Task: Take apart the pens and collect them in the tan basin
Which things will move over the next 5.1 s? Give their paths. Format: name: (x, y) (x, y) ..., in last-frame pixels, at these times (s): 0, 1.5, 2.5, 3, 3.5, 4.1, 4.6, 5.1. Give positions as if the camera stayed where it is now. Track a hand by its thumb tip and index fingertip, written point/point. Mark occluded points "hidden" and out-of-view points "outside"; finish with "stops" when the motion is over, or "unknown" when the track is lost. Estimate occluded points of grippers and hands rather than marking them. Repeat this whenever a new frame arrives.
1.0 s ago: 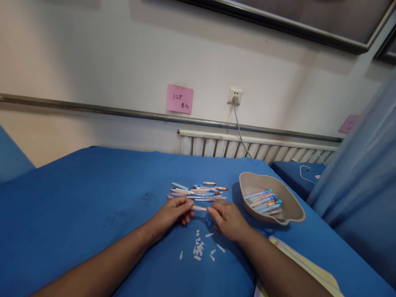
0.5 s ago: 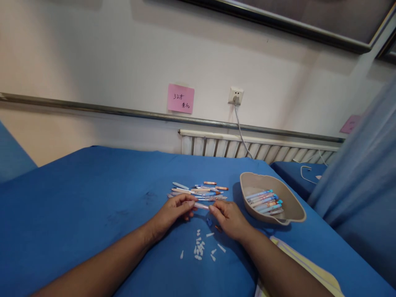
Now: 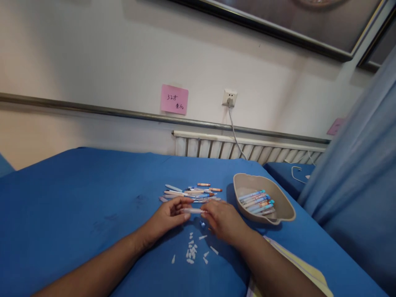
translucent pink pen grip: (189, 210) (159, 229) stops
pile of pens and pen parts: (192, 194) (193, 196) (190, 208) (194, 207) stops
left hand: (192, 216)/(193, 204) (170, 192)/(171, 188) (181, 204)/(184, 198) (171, 202)/(176, 197) (163, 207)/(169, 202) (181, 229)/(187, 224) (165, 208)/(167, 206) (166, 212)/(169, 209)
right hand: (204, 215)/(200, 213) (220, 206)/(212, 200) (201, 193)/(199, 188) (218, 232)/(218, 229) (208, 219)/(205, 219) (200, 223)/(200, 226) (204, 225)/(196, 222) (206, 227)/(200, 223)

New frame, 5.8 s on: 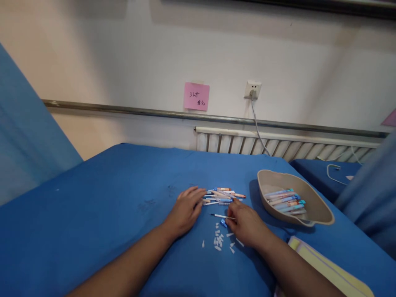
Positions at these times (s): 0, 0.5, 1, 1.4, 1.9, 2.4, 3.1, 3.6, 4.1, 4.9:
translucent pink pen grip: (187, 212) (187, 212) (187, 212) (187, 212) (186, 213) (186, 213) (197, 207) (202, 211) (200, 211) (179, 191)
thin white pen refill: (221, 216) (224, 212) (228, 212) (226, 205) (226, 208) stops
left hand: (201, 204)/(209, 194) (214, 214)/(225, 211) (198, 203)/(209, 196) (181, 207)/(192, 209) (188, 207)/(192, 207) (184, 208)/(191, 208) (201, 213)/(198, 210) (204, 209)/(204, 211) (204, 210)/(201, 212) (184, 189)/(179, 193)
right hand: (228, 220)/(229, 219) (235, 215)/(233, 216) (237, 213)/(235, 216) (233, 207)/(236, 213) (234, 209)/(234, 213) stops

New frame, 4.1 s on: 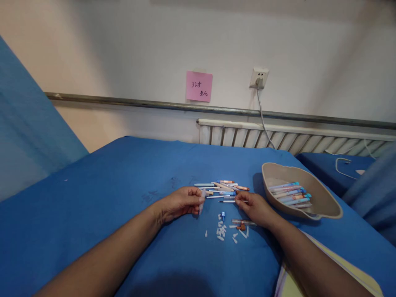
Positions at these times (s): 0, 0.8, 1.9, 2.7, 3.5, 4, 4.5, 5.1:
translucent pink pen grip: (202, 202) (181, 183) (199, 230) (199, 230) (199, 230) (199, 230) (204, 229) (202, 198)
translucent pink pen grip: hidden (198, 194) hidden (205, 185) (202, 185) (199, 191) (196, 197) (196, 197)
left hand: (206, 201)/(203, 203) (185, 180)/(181, 184) (195, 196)/(195, 197) (206, 193)/(207, 192) (207, 195)/(207, 194) (197, 194)/(198, 193) (204, 233)/(204, 223) (211, 200)/(207, 198)
right hand: (237, 202)/(237, 206) (237, 202)/(237, 206) (237, 202)/(237, 206) (236, 202)/(237, 207) (236, 202)/(237, 206) (236, 202)/(236, 206) (235, 197)/(236, 200) (235, 193)/(236, 198)

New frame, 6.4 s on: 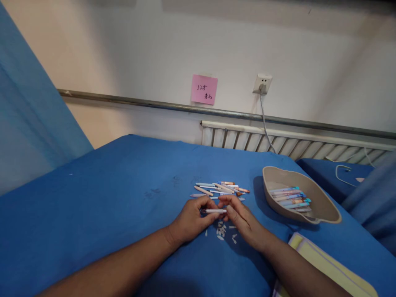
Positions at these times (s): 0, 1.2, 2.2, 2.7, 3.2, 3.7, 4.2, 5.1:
translucent pink pen grip: (212, 211) (213, 198) (209, 202) (211, 209) (211, 210) (210, 207) (215, 206) (215, 206)
patterned pen barrel: hidden (237, 214) (240, 196) (236, 208) stops
thin white pen refill: (222, 211) (217, 190) (221, 198) (222, 209) (222, 209) (222, 208) hidden hidden
left hand: (220, 214)/(217, 215) (216, 202)/(215, 203) (216, 204)/(216, 203) (218, 213)/(221, 213) (218, 213)/(221, 214) (218, 211)/(219, 203) (215, 199)/(214, 206) (217, 210)/(212, 206)
right hand: (229, 208)/(220, 202) (238, 223)/(240, 216) (239, 195)/(239, 197) (229, 209)/(229, 209) (229, 210)/(228, 211) (227, 209)/(227, 211) stops

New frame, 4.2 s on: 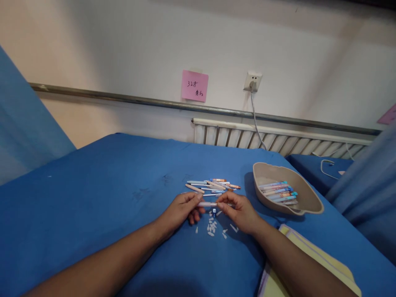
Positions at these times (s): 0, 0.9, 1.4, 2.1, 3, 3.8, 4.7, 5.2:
patterned pen barrel: (226, 205) (225, 205) (224, 203) (219, 202) (270, 187) hidden hidden hidden
thin white pen refill: (211, 194) (211, 194) (211, 194) (211, 194) (211, 194) (211, 194) (204, 201) (206, 203)
left hand: (205, 198)/(205, 204) (207, 209)/(203, 204) (206, 206)/(203, 200) (207, 209)/(205, 201) (205, 202)/(203, 199) (186, 185)/(186, 184) (180, 180)/(180, 178) (186, 191)/(188, 191)
right hand: (218, 205)/(218, 207) (218, 206)/(217, 205) (219, 205)/(217, 203) (217, 207)/(213, 203) (281, 189)/(273, 183) (229, 193)/(224, 194) (217, 200)/(211, 199) (219, 202)/(214, 203)

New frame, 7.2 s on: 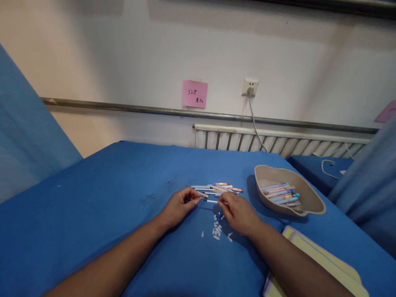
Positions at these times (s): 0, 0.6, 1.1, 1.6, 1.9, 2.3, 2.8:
thin white pen refill: (212, 201) (210, 205) (210, 206) (218, 193) (217, 194) stops
right hand: (221, 204)/(220, 206) (218, 209)/(216, 211) (216, 217)/(203, 200) (221, 201)/(214, 189) (221, 201)/(214, 189) (221, 201)/(214, 190) (220, 204)/(213, 193)

